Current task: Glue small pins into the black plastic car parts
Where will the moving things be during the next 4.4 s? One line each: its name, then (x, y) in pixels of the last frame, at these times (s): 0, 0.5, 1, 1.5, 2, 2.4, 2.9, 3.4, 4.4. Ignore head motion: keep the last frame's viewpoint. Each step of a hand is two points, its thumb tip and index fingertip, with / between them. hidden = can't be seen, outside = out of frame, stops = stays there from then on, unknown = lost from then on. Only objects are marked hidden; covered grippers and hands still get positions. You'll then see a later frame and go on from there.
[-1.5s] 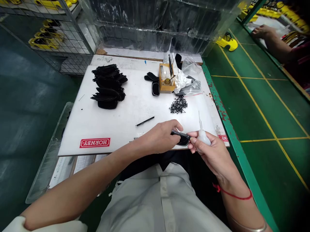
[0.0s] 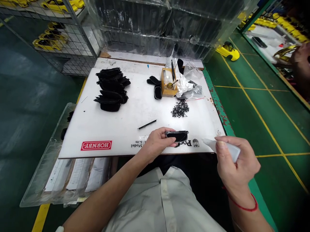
white glue bottle: (227, 150) (222, 148) (222, 148) (222, 148) (222, 148) (222, 148) (222, 147) (237, 137) (225, 91)
black plastic car part: (177, 135) (177, 136) (177, 136) (177, 136) (177, 136) (177, 136) (177, 136) (176, 135) (165, 129)
thin metal needle tool: (173, 83) (173, 83) (173, 83) (173, 83) (173, 83) (173, 83) (173, 83) (173, 83) (196, 86)
left hand: (177, 139)/(176, 132) (177, 139)/(177, 133) (177, 139)/(176, 133) (177, 139)/(176, 133) (177, 139)/(177, 133) (177, 139)/(177, 133) (177, 139)/(177, 133) (177, 138)/(177, 133) (166, 133)/(164, 126)
right hand: (221, 142)/(218, 141) (214, 140)/(212, 139) (214, 140)/(212, 140) (212, 141)/(213, 138) (212, 141)/(213, 139) (214, 141)/(214, 139) (213, 140)/(212, 138) (243, 127)/(234, 125) (206, 84)/(207, 82)

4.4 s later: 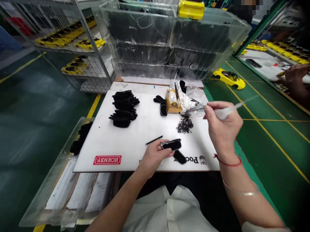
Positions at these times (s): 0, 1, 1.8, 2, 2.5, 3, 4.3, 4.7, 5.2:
white glue bottle: (224, 113) (220, 142) (216, 144) (213, 143) (215, 144) (205, 144) (228, 128) (202, 98) (204, 120)
black plastic car part: (171, 145) (172, 145) (172, 145) (172, 146) (172, 146) (172, 146) (172, 146) (166, 149) (122, 127)
thin metal needle tool: (198, 108) (190, 138) (188, 139) (187, 139) (188, 139) (184, 139) (199, 124) (184, 98) hidden
left hand: (173, 149)/(170, 142) (173, 149)/(171, 142) (173, 149)/(172, 143) (174, 150)/(172, 143) (173, 149)/(172, 143) (173, 150)/(172, 144) (173, 149)/(171, 143) (166, 146)/(165, 144) (117, 127)/(119, 123)
right hand: (206, 107)/(207, 105) (202, 135)/(203, 133) (199, 137)/(200, 135) (196, 137)/(198, 135) (198, 137)/(199, 134) (189, 138)/(191, 135) (209, 121)/(212, 118) (194, 95)/(193, 93) (192, 117)/(193, 114)

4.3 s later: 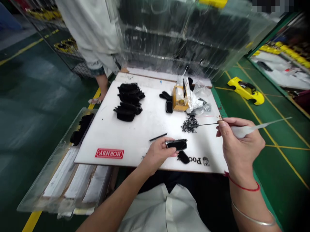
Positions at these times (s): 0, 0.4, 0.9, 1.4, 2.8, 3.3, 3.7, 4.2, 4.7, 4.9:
white glue bottle: (241, 131) (215, 97) (213, 120) (195, 158) (188, 165) (195, 159) (201, 154) (209, 148) (199, 146) (195, 139)
black plastic car part: (176, 145) (170, 148) (126, 121) (121, 121) stops
black plastic car part: (184, 157) (184, 157) (184, 157) (183, 154) (181, 146) (183, 146) (185, 145) (187, 144) (176, 144) (166, 144)
thin metal needle tool: (208, 124) (194, 97) hidden hidden hidden hidden hidden (186, 100) stops
left hand: (178, 148)/(176, 142) (171, 145)/(170, 142) (121, 121)/(123, 117) (158, 139)/(161, 134) (185, 148)/(180, 148) unknown
right hand: (220, 122)/(224, 119) (206, 93)/(205, 91) (201, 117)/(202, 113) (187, 157)/(186, 152) (186, 163)/(181, 152) unknown

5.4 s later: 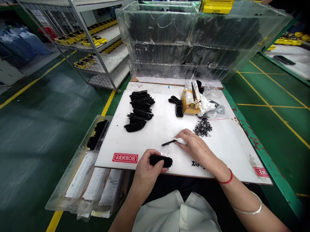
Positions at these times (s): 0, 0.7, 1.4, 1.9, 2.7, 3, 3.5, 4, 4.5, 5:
white glue bottle: (182, 140) (209, 153) (217, 155) (217, 157) (212, 158) (214, 158) stops
black plastic car part: (161, 161) (185, 157) (192, 155) (194, 154) (192, 155) (193, 156) (194, 156) (193, 155) (193, 154) (194, 152)
thin black plastic strip: (169, 142) (191, 148) (200, 147) (199, 150) (193, 151) (195, 152) (197, 152) (196, 152) (193, 150) (193, 149)
left hand: (165, 159)/(160, 155) (189, 149)/(190, 153) (193, 154)/(192, 149) (195, 155)/(194, 152) (194, 150)/(191, 154) (194, 151)/(192, 155) (194, 152)/(193, 154) (197, 156)/(192, 151) (199, 155)/(195, 152) (199, 150)/(198, 152)
right hand: (178, 142)/(175, 140) (197, 153)/(195, 152) (206, 154)/(202, 152) (206, 155)/(202, 154) (204, 156)/(200, 156) (205, 157)/(200, 155) (205, 157)/(203, 157) (205, 157)/(202, 157) (205, 156)/(202, 155) (206, 156)/(202, 153)

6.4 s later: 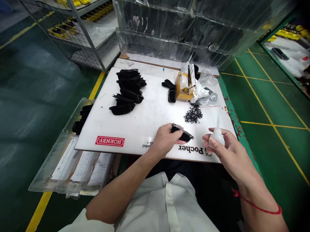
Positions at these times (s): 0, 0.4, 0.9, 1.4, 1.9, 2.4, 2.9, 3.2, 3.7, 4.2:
white glue bottle: (217, 137) (229, 154) (227, 157) (224, 155) (224, 155) (227, 156) (224, 155) (225, 155) (226, 155) (227, 156)
right hand: (210, 138)/(209, 130) (214, 150)/(222, 143) (216, 150)/(219, 146) (211, 149)/(215, 144) (211, 149)/(214, 144) (213, 149)/(217, 145) stops

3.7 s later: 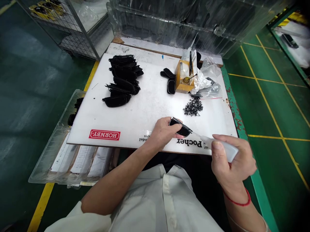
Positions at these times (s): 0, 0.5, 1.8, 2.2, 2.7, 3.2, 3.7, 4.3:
white glue bottle: (226, 150) (227, 151) (225, 148) (226, 149) (225, 146) (217, 142) stops
right hand: (212, 143)/(216, 138) (213, 144)/(218, 138) (212, 140)/(216, 137) (212, 141)/(216, 136) (211, 138)/(215, 134) (205, 136)/(208, 131) stops

